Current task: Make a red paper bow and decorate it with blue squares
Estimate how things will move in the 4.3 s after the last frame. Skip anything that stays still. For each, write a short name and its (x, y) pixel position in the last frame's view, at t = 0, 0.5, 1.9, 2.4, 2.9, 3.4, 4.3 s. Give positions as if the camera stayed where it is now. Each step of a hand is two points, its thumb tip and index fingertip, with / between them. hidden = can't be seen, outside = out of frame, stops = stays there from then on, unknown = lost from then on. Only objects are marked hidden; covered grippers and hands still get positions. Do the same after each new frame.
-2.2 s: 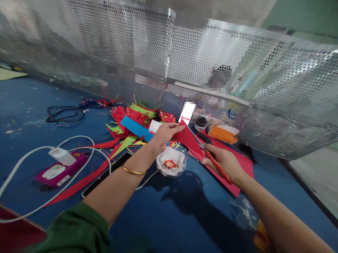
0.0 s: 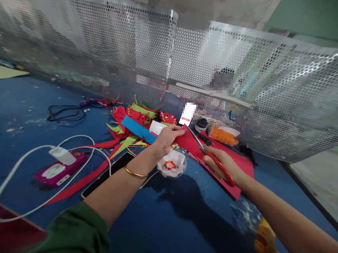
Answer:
small red paper triangle: (187, 141) (188, 141) (187, 130) (217, 172) (175, 180) (201, 208) (189, 223)
scissors with red and yellow handles: (209, 155) (208, 154) (213, 163) stops
left hand: (186, 130)/(182, 130) (187, 131)/(184, 130) (182, 118)/(185, 117) (217, 177)/(208, 178) (173, 184)/(168, 185) (191, 205)/(187, 187) (185, 207)/(179, 203)
right hand: (200, 156)/(206, 162) (198, 154)/(205, 160) (205, 140)/(203, 144) (218, 187)/(222, 204) (231, 236)/(223, 243) (209, 222)/(204, 222) (195, 218)/(184, 212)

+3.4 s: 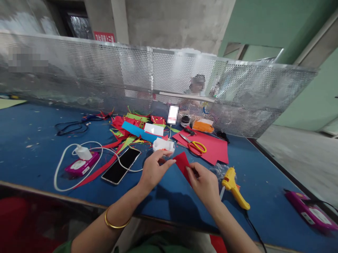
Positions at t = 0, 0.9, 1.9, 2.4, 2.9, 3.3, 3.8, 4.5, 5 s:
small red paper triangle: (183, 164) (177, 174) (175, 171) (175, 176) (177, 180) (178, 183) (176, 182) (176, 178) (176, 179)
left hand: (175, 160)/(173, 154) (173, 164)/(169, 164) (182, 170)/(177, 163) (172, 175)/(172, 164) (163, 175)/(166, 159) (174, 194)/(180, 186) (168, 193)/(171, 185) (170, 190)/(173, 189) (171, 186)/(171, 188)
right hand: (187, 168)/(186, 172) (179, 169)/(174, 172) (180, 172)/(180, 179) (181, 170)/(184, 179) (185, 178)/(192, 188) (189, 181)/(193, 171) (182, 196)/(182, 188) (182, 190)/(178, 185) (183, 188)/(181, 189)

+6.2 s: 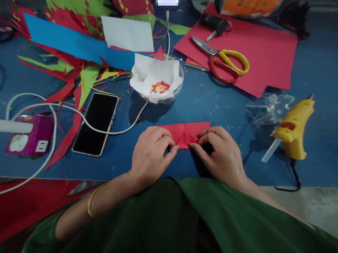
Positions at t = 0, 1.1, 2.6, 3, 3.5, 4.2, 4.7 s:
small red paper triangle: (184, 134) (184, 134) (186, 138) (184, 136) (185, 136) (184, 138) (200, 62)
left hand: (176, 142)/(173, 148) (176, 142)/(173, 147) (186, 172)/(188, 150) (180, 173)/(182, 151) (188, 172)/(184, 146) (173, 155)/(173, 155) (213, 95)/(202, 100)
right hand: (192, 142)/(199, 147) (191, 142)/(199, 147) (206, 149)/(203, 136) (202, 165)/(190, 149) (197, 167)/(193, 151) (199, 147)/(194, 146) (237, 104)/(268, 60)

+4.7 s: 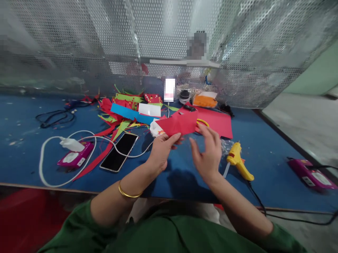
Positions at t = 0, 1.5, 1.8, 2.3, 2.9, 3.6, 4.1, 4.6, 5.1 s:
small red paper triangle: (178, 124) (177, 129) (174, 126) (168, 122) (170, 122) (171, 123) (171, 123) (173, 125) (181, 123)
scissors with red and yellow handles: (200, 124) (200, 124) (200, 124) (195, 123) (196, 121) (211, 122) (227, 123) (260, 127) (204, 134)
left hand: (183, 133)/(181, 136) (179, 131)/(176, 131) (177, 130)/(175, 134) (171, 129)/(173, 129) (172, 130)/(173, 130) (173, 129)/(174, 129) (174, 130)/(175, 132) (178, 132)/(177, 132) (185, 131)/(181, 133)
right hand: (192, 137)/(195, 125) (182, 138)/(185, 143) (192, 135)/(190, 140) (195, 126)/(196, 122) (194, 123)/(195, 120) unknown

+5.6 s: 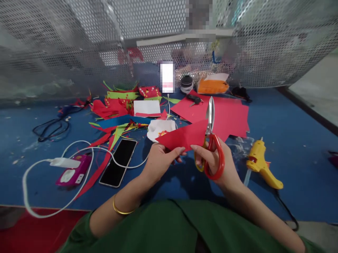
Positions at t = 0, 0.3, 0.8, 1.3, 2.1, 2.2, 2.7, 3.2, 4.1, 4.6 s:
small red paper triangle: (184, 136) (182, 137) (158, 123) (159, 129) (166, 131) stops
scissors with red and yellow handles: (210, 143) (211, 142) (198, 157) (188, 163) stops
left hand: (186, 147)/(184, 152) (184, 147)/(184, 152) (164, 133)/(167, 139) (167, 137)/(170, 139) (172, 140)/(175, 143) stops
right hand: (190, 143)/(202, 148) (192, 143)/(199, 137) (192, 171)/(190, 150) (190, 174)/(180, 158) (191, 172)/(180, 160) (191, 171)/(180, 160) (191, 171)/(180, 162) (191, 170)/(180, 162) (189, 172)/(180, 164) (185, 173)/(179, 163)

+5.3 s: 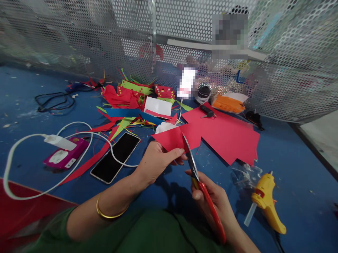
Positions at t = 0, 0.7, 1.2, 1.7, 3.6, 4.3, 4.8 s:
small red paper triangle: (178, 137) (177, 141) (175, 143) (175, 145) (174, 147) (180, 186) (183, 185)
scissors with red and yellow handles: (197, 180) (198, 184) (199, 186) (198, 186) (220, 139) (229, 146) (229, 146)
left hand: (186, 149)/(185, 153) (174, 142)/(169, 141) (172, 145)/(171, 147) (173, 146)/(172, 148) (172, 147)/(170, 147) (172, 183)/(176, 176) (179, 188)/(181, 186)
right hand: (190, 191)/(183, 174) (186, 196)/(186, 180) (186, 197)/(187, 174) (187, 196)/(187, 174) (214, 130)/(217, 124) (192, 179)/(191, 169) (197, 193)/(191, 187)

